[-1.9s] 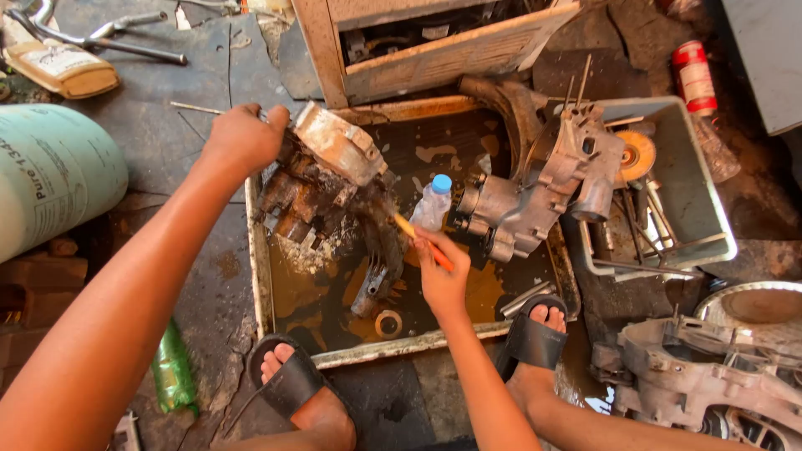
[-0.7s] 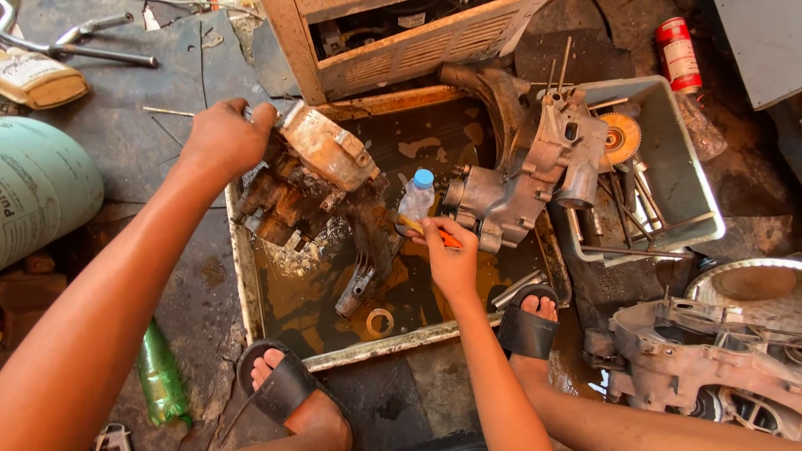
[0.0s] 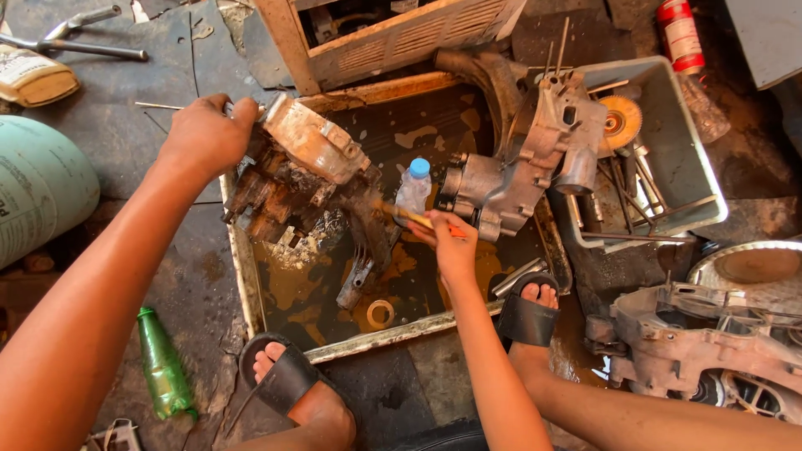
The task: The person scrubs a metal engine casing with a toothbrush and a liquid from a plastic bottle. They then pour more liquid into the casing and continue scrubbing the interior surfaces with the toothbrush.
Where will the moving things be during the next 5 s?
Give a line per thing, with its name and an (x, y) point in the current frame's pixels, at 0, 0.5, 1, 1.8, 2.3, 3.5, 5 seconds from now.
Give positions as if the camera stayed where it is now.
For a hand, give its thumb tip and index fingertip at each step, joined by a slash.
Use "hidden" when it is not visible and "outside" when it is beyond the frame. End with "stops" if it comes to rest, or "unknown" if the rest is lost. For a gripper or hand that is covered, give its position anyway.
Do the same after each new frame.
left hand: (245, 107)/(237, 121) (244, 110)/(235, 122) (246, 109)/(237, 119) (252, 99)/(221, 100) (243, 109)/(232, 118) (247, 110)/(239, 120) (249, 107)/(239, 116)
right hand: (431, 213)/(423, 215) (431, 242)/(424, 242) (434, 241)/(427, 243) (428, 250)/(422, 252) (420, 261)/(413, 261) (398, 269)/(393, 275) (379, 240)/(365, 246)

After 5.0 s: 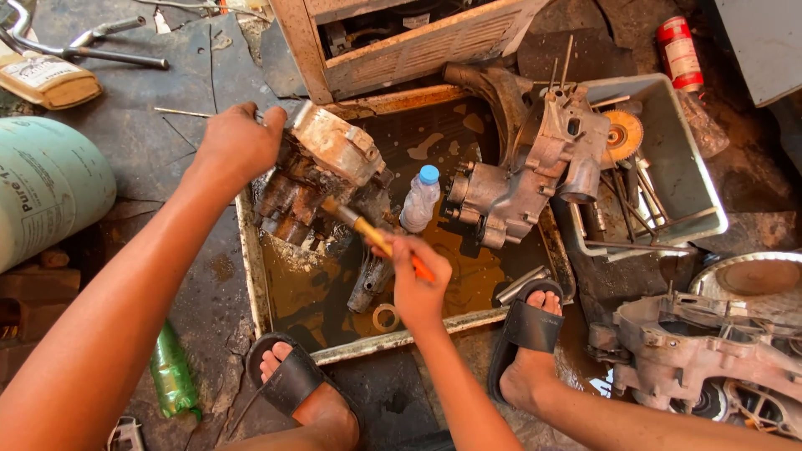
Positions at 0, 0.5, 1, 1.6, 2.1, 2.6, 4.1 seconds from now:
right hand: (395, 238)/(381, 243) (432, 224)/(419, 230) (420, 216)/(406, 225) (399, 229)/(386, 238) (400, 221)/(391, 225) (423, 218)/(409, 215) (407, 241)/(396, 241)

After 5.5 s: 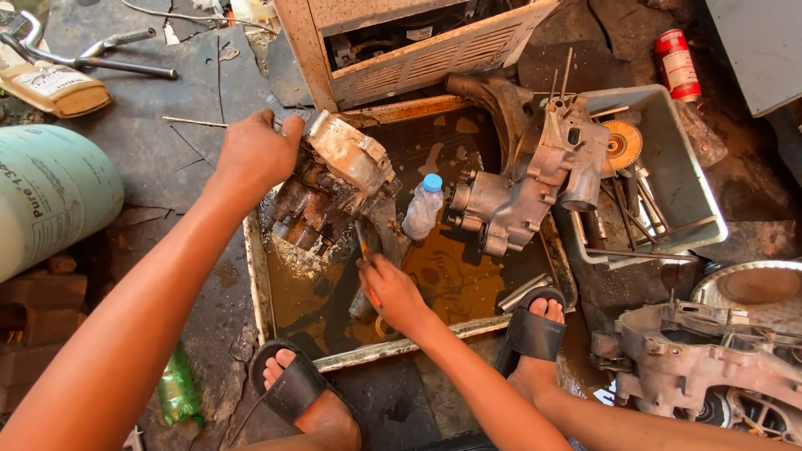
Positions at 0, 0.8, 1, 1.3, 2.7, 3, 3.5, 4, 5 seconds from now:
left hand: (291, 123)/(280, 136) (293, 121)/(281, 129) (287, 121)/(274, 130) (286, 123)/(273, 131) (297, 128)/(285, 145) (299, 130)/(287, 143) (314, 124)/(303, 134) (319, 124)/(302, 134) (309, 125)/(292, 131)
right hand: (363, 278)/(360, 265) (374, 301)/(370, 282) (367, 308)/(367, 293) (374, 307)/(374, 291) (370, 283)/(367, 273) (368, 283)/(363, 268) (364, 291)/(369, 287) (376, 303)/(380, 302) (358, 307)/(350, 296)

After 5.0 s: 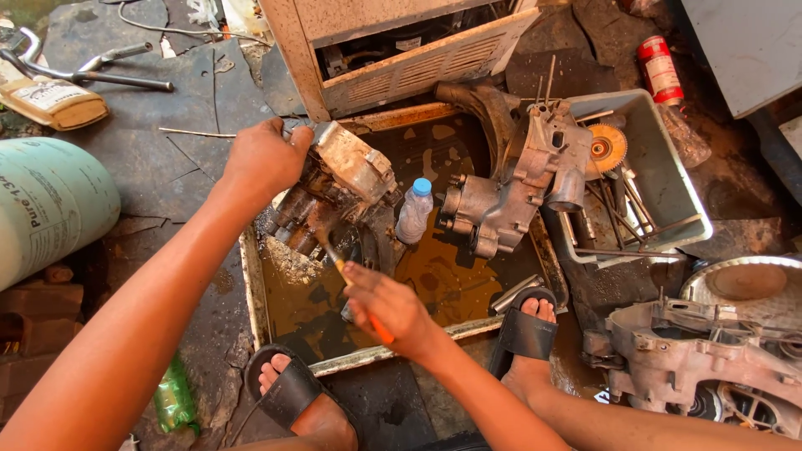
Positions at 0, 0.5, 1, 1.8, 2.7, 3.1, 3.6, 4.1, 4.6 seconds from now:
left hand: (302, 129)/(286, 136) (301, 128)/(286, 133) (294, 128)/(280, 143) (302, 131)/(289, 141) (307, 132)/(293, 145) (317, 131)/(298, 139) (328, 123)/(309, 131) stops
right hand: (350, 303)/(343, 293) (361, 287)/(356, 278) (399, 241)/(386, 246) (443, 225)/(424, 231) (428, 230)/(413, 223) (410, 241)/(394, 240) (384, 272)/(373, 264) (387, 282)/(380, 270) (414, 278)/(402, 273)

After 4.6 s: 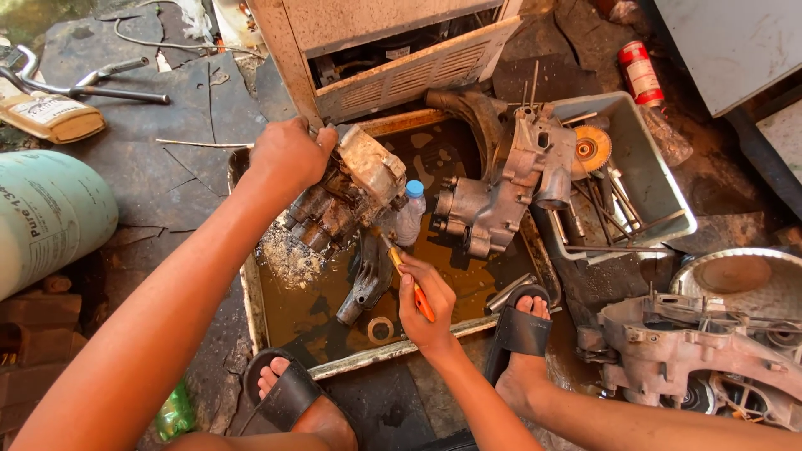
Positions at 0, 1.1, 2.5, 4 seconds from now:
left hand: (327, 132)/(309, 139) (335, 134)/(317, 137) (334, 132)/(319, 142) (305, 138)/(290, 151)
right hand: (410, 273)/(399, 269) (376, 221)/(371, 236) (465, 242)/(421, 267) (404, 258)/(393, 255)

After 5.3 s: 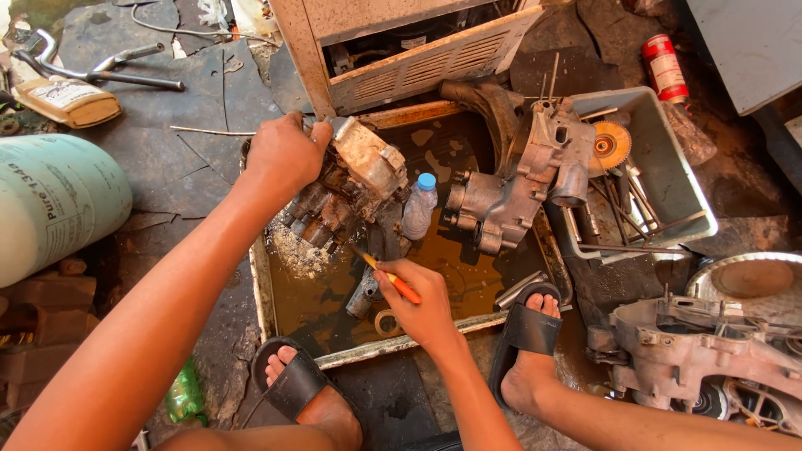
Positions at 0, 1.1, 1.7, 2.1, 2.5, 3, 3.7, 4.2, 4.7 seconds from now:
left hand: (323, 126)/(306, 137) (324, 124)/(308, 139) (318, 123)/(302, 137) (317, 123)/(302, 135) (319, 122)/(304, 135) (313, 122)/(298, 136) (308, 123)/(294, 139) (299, 127)/(286, 141) (291, 127)/(277, 142)
right hand: (378, 276)/(375, 273) (364, 266)/(358, 255) (362, 253)/(356, 237) (365, 237)/(358, 223) (346, 267)/(339, 261) (345, 260)/(334, 252) (378, 267)/(370, 263) (386, 269)/(378, 261) (348, 290)/(345, 280)

